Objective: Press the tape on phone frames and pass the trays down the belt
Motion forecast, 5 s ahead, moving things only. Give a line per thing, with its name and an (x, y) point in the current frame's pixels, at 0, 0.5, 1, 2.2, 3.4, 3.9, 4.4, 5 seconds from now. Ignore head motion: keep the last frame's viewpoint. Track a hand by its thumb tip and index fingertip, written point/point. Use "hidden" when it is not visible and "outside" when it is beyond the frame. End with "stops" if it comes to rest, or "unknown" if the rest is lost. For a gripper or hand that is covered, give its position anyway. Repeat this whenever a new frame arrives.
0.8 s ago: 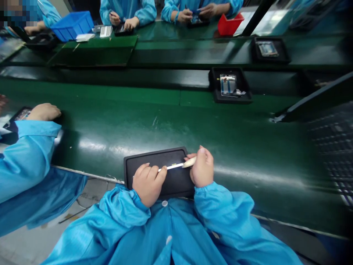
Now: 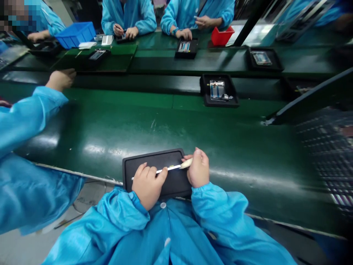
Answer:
cream pointed pressing tool: (186, 163) (185, 163) (186, 163) (193, 161) hidden hidden hidden hidden
black plastic tray: (156, 175) (156, 175) (156, 175) (163, 179) (43, 123) stops
phone frame with blue tape: (161, 171) (159, 170) (157, 165) (37, 115) stops
black plastic tray: (220, 91) (220, 91) (220, 91) (220, 91) (220, 91) (220, 91) (186, 135) (166, 162)
left hand: (160, 174)/(166, 168) (164, 173)/(169, 166) (154, 165)/(153, 158) (132, 162)/(133, 161) (126, 142)/(123, 139) (127, 142)/(123, 139) (129, 144)/(129, 143) (138, 158)/(136, 153)

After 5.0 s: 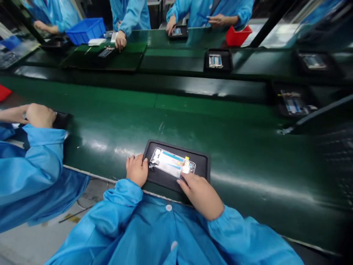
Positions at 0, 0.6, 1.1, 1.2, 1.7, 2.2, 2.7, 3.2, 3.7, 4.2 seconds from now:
cream pointed pressing tool: hidden hidden hidden hidden (199, 200) (204, 178) (200, 178) hidden hidden hidden
black plastic tray: (176, 168) (179, 170) (185, 166) stops
left hand: (145, 160)/(144, 155) (145, 162)/(143, 156) (177, 177)/(179, 175) (178, 177)/(180, 175) (183, 179)/(183, 178) (183, 175)/(183, 176) (183, 175)/(184, 176) (181, 175)/(181, 177) (174, 165)/(173, 165) (170, 161)/(170, 158)
right hand: (179, 182)/(178, 175) (159, 187)/(159, 189) (182, 176)/(178, 179) (184, 177)/(179, 179) (188, 176)/(186, 179) (217, 169)/(213, 164) (209, 174)/(207, 168) (197, 169)/(189, 169) (202, 156)/(194, 152) (197, 157)/(193, 151)

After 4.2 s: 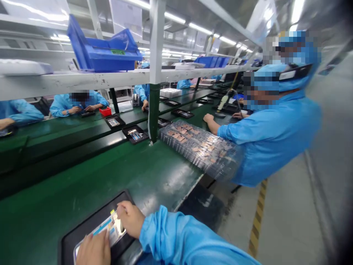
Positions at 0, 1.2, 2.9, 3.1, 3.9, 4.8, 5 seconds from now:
left hand: (105, 237)/(107, 232) (115, 233)/(115, 233) unknown
right hand: (119, 208)/(117, 205) (123, 209)/(123, 208) (142, 191)/(140, 188) (150, 201)/(147, 201) (152, 206)/(147, 205) (153, 209)/(152, 210) (153, 208)/(152, 209)

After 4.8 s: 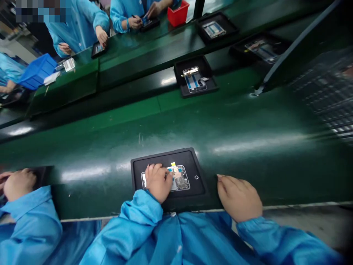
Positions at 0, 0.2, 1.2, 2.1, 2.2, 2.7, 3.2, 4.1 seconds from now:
black plastic tray: (168, 175) (168, 175) (168, 175) (168, 175) (168, 175) (168, 175) (168, 175) (168, 186)
phone frame with blue tape: (166, 179) (166, 179) (166, 179) (166, 179) (166, 179) (157, 182) (136, 191) (160, 186)
left hand: (169, 173)/(169, 172) (170, 173)/(169, 173) (169, 173)/(169, 172) (169, 173)/(169, 173) (170, 173)/(170, 173) (129, 166)/(129, 167) (105, 174)/(107, 175) (139, 184)/(143, 179)

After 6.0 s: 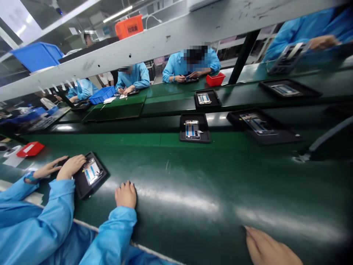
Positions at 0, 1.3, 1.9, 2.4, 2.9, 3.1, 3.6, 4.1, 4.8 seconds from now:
black plastic tray: (195, 128) (194, 200) (193, 212) (188, 221) (188, 225) (172, 226) stops
phone frame with blue tape: (192, 130) (192, 130) (192, 130) (192, 130) (188, 209) (187, 210) (178, 222) (179, 226) (178, 226)
left hand: (131, 184)/(128, 181) (149, 189)/(146, 187) (170, 226)/(169, 214) (181, 242)/(181, 231) (205, 249)/(204, 244) (200, 243)/(198, 242) (188, 240)/(190, 237) (192, 246)/(194, 237) (194, 242)/(195, 240)
right hand: (249, 233)/(235, 224) (186, 251)/(183, 236) (188, 253)/(184, 243) (199, 256)/(194, 253) (212, 247)/(209, 253) (219, 224)/(214, 223) (206, 241)/(201, 232) (201, 241)/(197, 244) (205, 228)/(202, 224)

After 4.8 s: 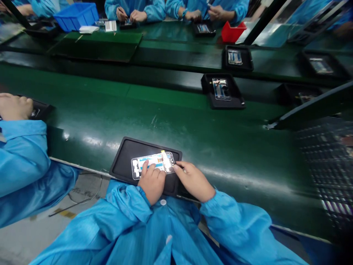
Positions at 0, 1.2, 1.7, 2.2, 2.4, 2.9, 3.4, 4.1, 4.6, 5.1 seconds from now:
cream pointed pressing tool: hidden hidden (172, 168) (173, 167) (172, 167) (169, 158) (168, 156) (167, 155) (166, 154) (171, 153)
left hand: (163, 175)/(164, 175) (161, 171)/(164, 172) (141, 164)/(144, 158) (162, 160)/(163, 158) (157, 161)/(157, 161) (159, 161)/(160, 157) (159, 161)/(159, 158) (157, 162)/(161, 156) (158, 158)/(158, 158) (130, 142)/(130, 140)
right hand: (175, 166)/(172, 164) (171, 159)/(167, 163) (181, 158)/(179, 155) (183, 156)/(180, 154) (181, 156)/(179, 154) (176, 147)/(173, 144) (175, 148)/(173, 144) (155, 151)/(152, 154) (173, 144)/(171, 141) (183, 141)/(179, 140)

